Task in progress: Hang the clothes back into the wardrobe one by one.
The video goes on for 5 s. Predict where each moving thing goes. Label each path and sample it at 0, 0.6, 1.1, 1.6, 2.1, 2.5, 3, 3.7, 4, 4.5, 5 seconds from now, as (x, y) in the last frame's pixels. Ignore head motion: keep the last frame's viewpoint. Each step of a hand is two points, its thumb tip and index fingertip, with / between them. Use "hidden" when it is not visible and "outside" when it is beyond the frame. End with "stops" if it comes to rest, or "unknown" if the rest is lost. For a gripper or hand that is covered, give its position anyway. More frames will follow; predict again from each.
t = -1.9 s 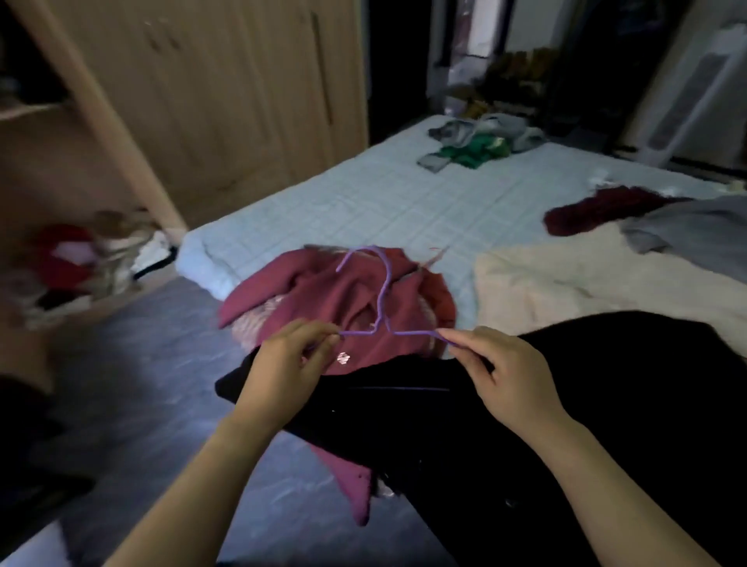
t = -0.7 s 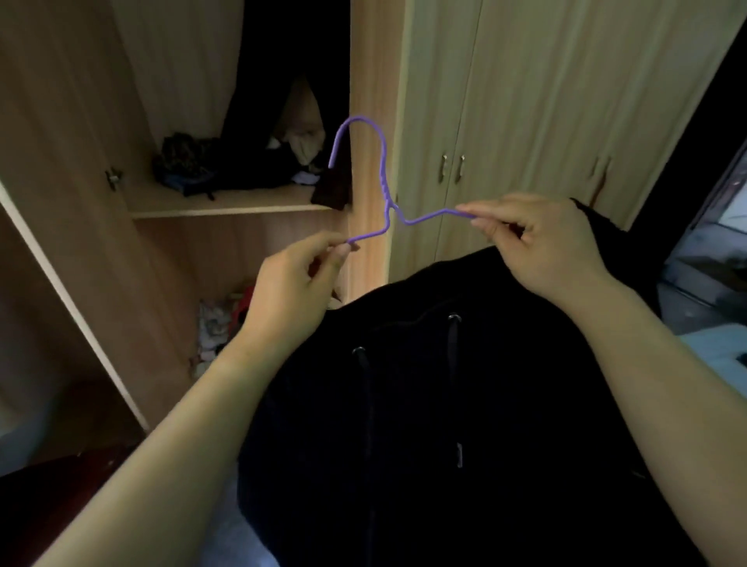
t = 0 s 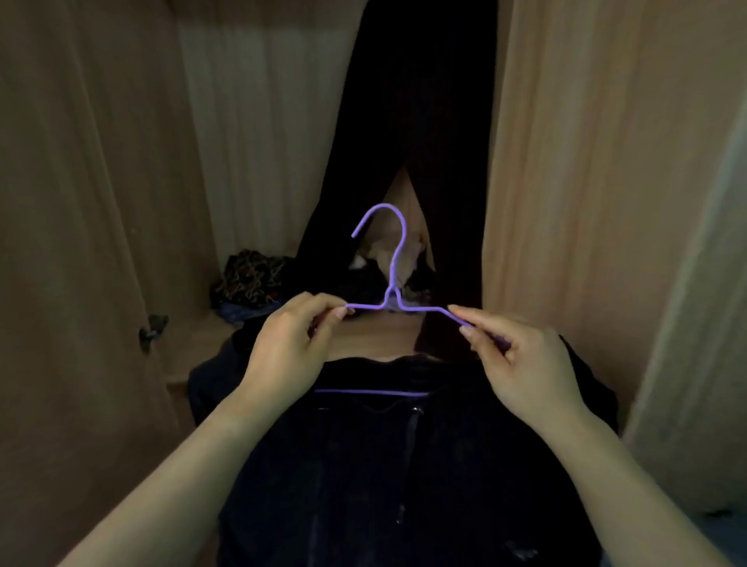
black drawstring pants on purple hanger: (403, 468) (355, 158) (353, 99) (383, 29) (383, 71) (384, 100) stops
left hand: (340, 308)/(350, 309) (322, 67)/(329, 74) (327, 21)/(333, 27) outside (382, 50)/(383, 34) (373, 151)/(381, 133) (374, 272)/(388, 262) (405, 561)/outside outside unknown
right hand: (465, 330)/(450, 303) (383, 104)/(383, 74) (382, 37)/(378, 28) outside outside (397, 155)/(410, 144) (389, 277)/(411, 278) outside unknown

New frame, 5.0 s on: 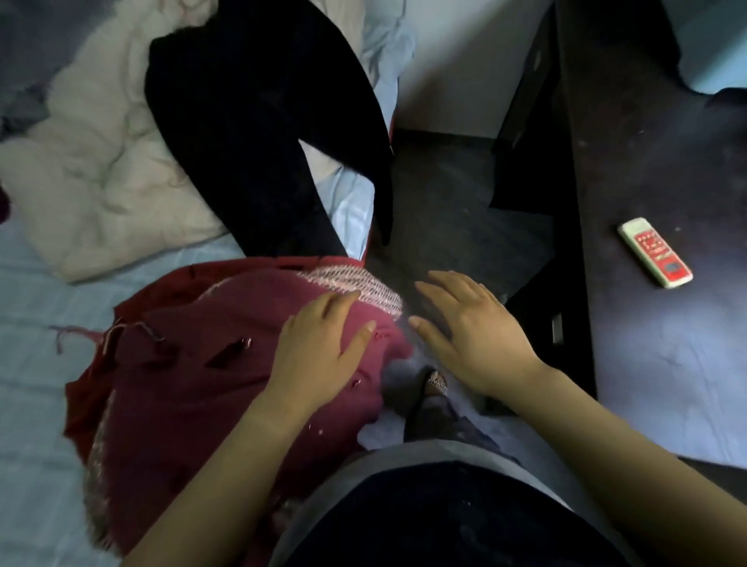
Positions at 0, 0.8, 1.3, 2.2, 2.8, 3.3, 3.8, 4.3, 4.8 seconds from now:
black pants on orange hanger: (263, 88) (263, 88) (274, 133) (292, 119) (369, 192) (365, 293) (240, 304) (302, 270) (509, 319)
left hand: (370, 322)/(354, 294) (262, 12)/(248, 29) (170, 12)/(155, 17) outside/(200, 15) (418, 116)/(428, 112) (514, 304)/(512, 311) (20, 342)/(50, 346) (142, 213)/(145, 208) (479, 241)/(487, 213)
right hand: (413, 319)/(419, 288) outside outside outside (346, 34)/(339, 46) (339, 184)/(338, 206) (33, 186)/(7, 206) (258, 108)/(235, 99) outside

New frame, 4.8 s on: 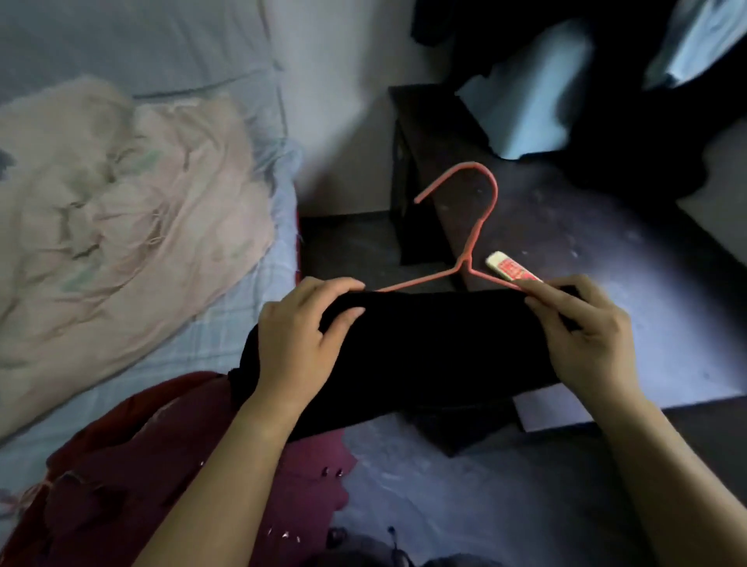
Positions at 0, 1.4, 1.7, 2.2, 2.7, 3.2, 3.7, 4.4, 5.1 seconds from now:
black pants on orange hanger: (426, 357) (385, 412) (339, 349) (342, 340) (318, 237) (231, 155) (204, 181) (161, 204) (376, 333)
left hand: (358, 304)/(358, 284) (270, 371)/(249, 323) (242, 372)/(233, 347) (287, 382)/(258, 356) (232, 214)/(231, 203) (115, 79)/(116, 68) (125, 194)/(107, 190) (161, 247)/(152, 240) (539, 347)/(556, 373)
right hand: (531, 298)/(519, 279) (441, 329)/(429, 314) (385, 290)/(377, 280) (376, 285)/(371, 277) (371, 185)/(366, 169) (272, 77)/(266, 62) (179, 102)/(166, 101) (36, 122)/(17, 127) (278, 244)/(278, 264)

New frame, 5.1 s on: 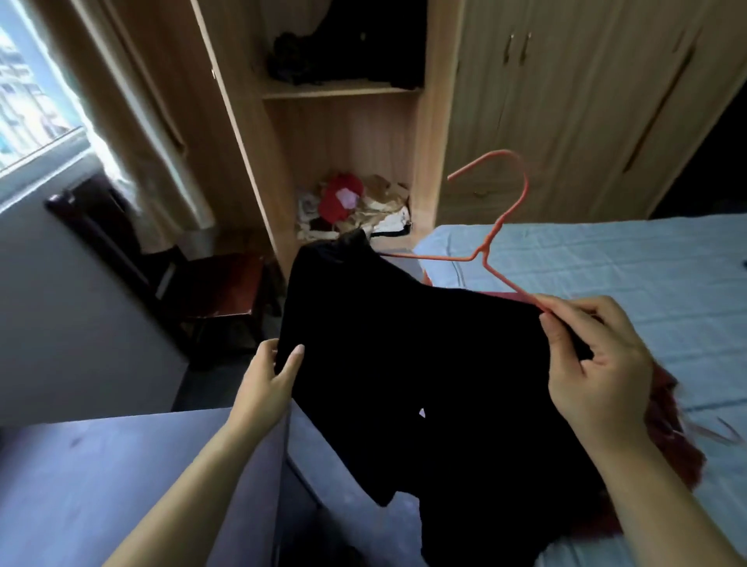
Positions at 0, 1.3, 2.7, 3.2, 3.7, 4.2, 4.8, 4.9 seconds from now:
black pants on orange hanger: (438, 386) (370, 215) outside outside (401, 49) stops
left hand: (301, 344)/(292, 340) (331, 65)/(332, 72) outside outside outside outside (377, 82)/(387, 87) (375, 90)/(387, 96)
right hand: (555, 310)/(543, 295) (383, 67)/(379, 67) outside outside outside outside (376, 85)/(388, 92) (375, 92)/(386, 103)

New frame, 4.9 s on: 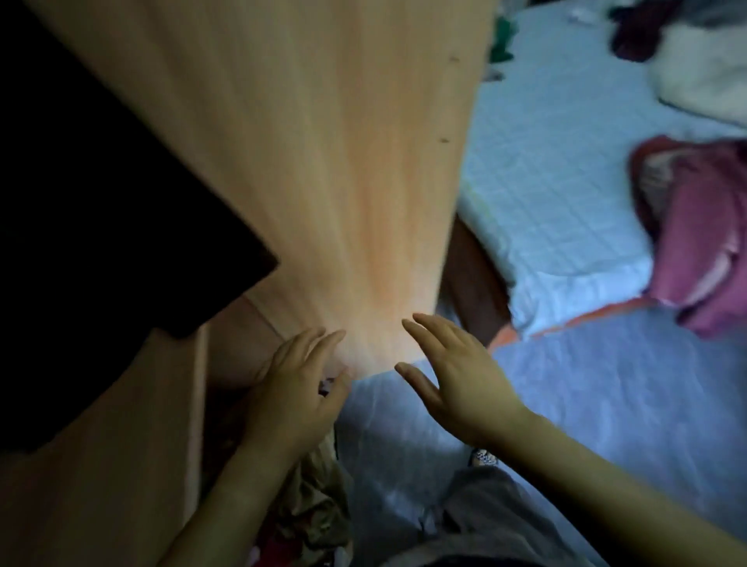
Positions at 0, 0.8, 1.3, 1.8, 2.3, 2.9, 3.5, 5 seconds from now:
magenta coat on teal hanger: (706, 228) (706, 228) (706, 228) (706, 228) (728, 231) outside outside hidden
left hand: (350, 368)/(341, 331) outside outside outside/(742, 132) (743, 144)/(707, 161) outside outside unknown
right hand: (398, 358)/(407, 329) outside outside outside outside outside outside unknown

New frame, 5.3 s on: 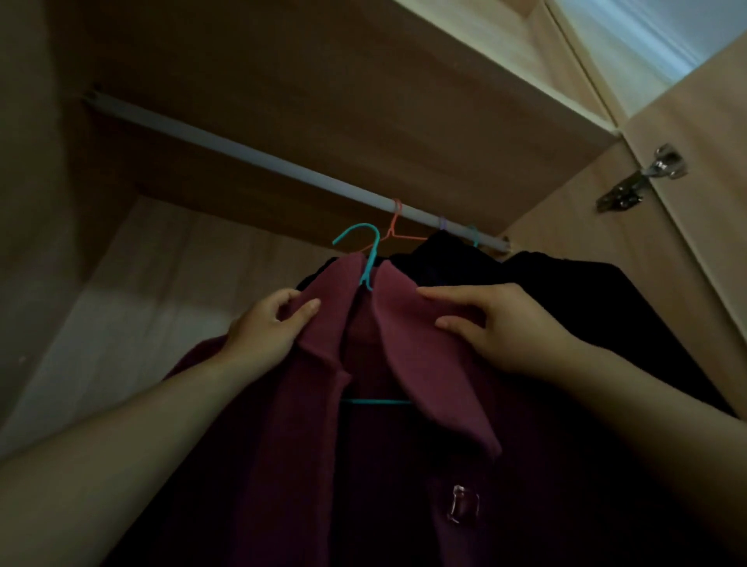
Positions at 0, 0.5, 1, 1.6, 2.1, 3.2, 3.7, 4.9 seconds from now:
magenta coat on teal hanger: (379, 433) (380, 326) (347, 386) outside stops
left hand: (322, 297)/(319, 305) (341, 219)/(331, 203) (286, 324)/(283, 301) outside unknown
right hand: (435, 321)/(412, 285) (419, 217)/(409, 201) (389, 267)/(394, 257) outside unknown

